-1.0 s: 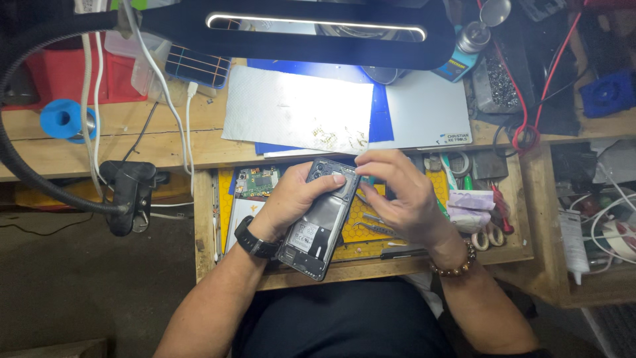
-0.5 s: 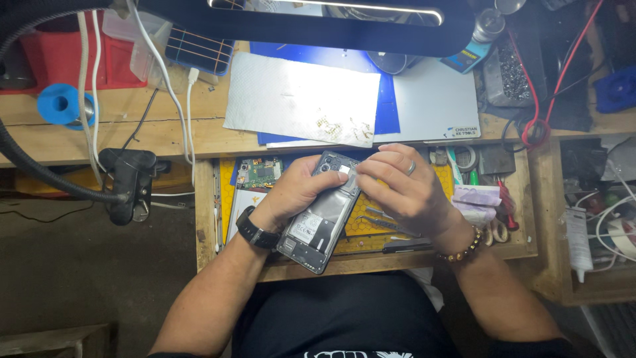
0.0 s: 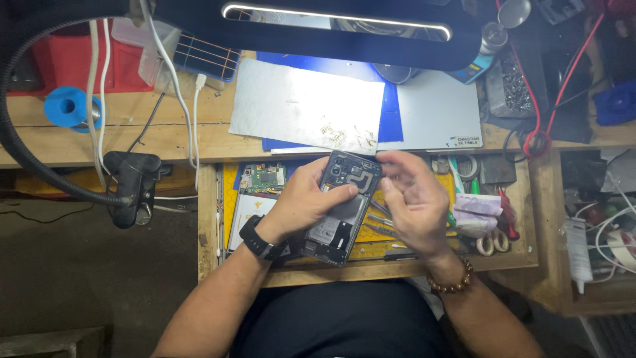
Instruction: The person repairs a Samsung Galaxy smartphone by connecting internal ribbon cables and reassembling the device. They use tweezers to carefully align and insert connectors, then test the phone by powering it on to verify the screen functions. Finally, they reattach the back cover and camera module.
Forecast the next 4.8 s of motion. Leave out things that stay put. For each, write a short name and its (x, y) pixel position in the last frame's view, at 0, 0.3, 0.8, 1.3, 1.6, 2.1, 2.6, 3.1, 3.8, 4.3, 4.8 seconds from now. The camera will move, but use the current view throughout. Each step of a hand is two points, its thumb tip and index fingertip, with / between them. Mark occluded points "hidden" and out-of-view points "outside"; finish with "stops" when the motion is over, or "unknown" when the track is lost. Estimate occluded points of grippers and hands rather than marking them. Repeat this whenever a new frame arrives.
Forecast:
black Samsung smartphone without back cover: (343, 208) (352, 204) (353, 216) (354, 219) (360, 219) (361, 217) (365, 219) (363, 223) (370, 220) (367, 223) (369, 210)
left hand: (356, 189)/(359, 169) (357, 186)/(362, 167) (344, 166)/(345, 178) (343, 167)/(351, 178) (349, 177)/(356, 184) (350, 179)/(351, 190) (350, 179)/(354, 189) (354, 186)/(346, 193) (358, 189)/(360, 190) (358, 189)/(354, 192) (354, 180)/(358, 178)
right hand: (380, 189)/(383, 162) (376, 181)/(373, 163) (376, 188)/(373, 171) (374, 171)/(368, 170) (382, 169)/(376, 167) (381, 169)/(376, 166) (375, 179)/(372, 173) (374, 184)/(374, 180) (382, 180)/(381, 177) (378, 181)/(378, 178) (387, 175)/(380, 163)

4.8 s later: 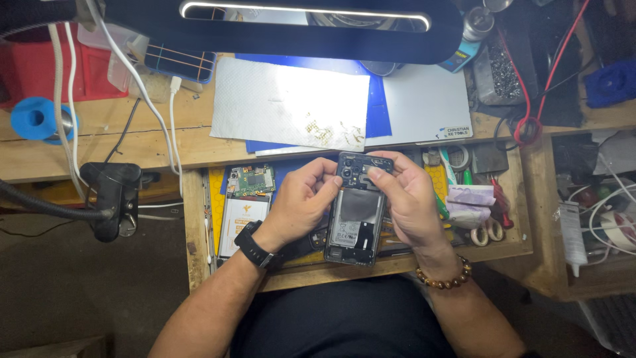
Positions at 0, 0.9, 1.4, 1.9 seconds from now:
black Samsung smartphone without back cover: (359, 209) (343, 205) (346, 194) (363, 190)
left hand: (341, 178)/(346, 177) (343, 180)/(349, 170) (342, 181)/(346, 153) (329, 174)/(323, 132)
right hand: (375, 172)/(367, 160) (368, 176)/(358, 177) (347, 201)/(369, 148) (383, 210)/(342, 172)

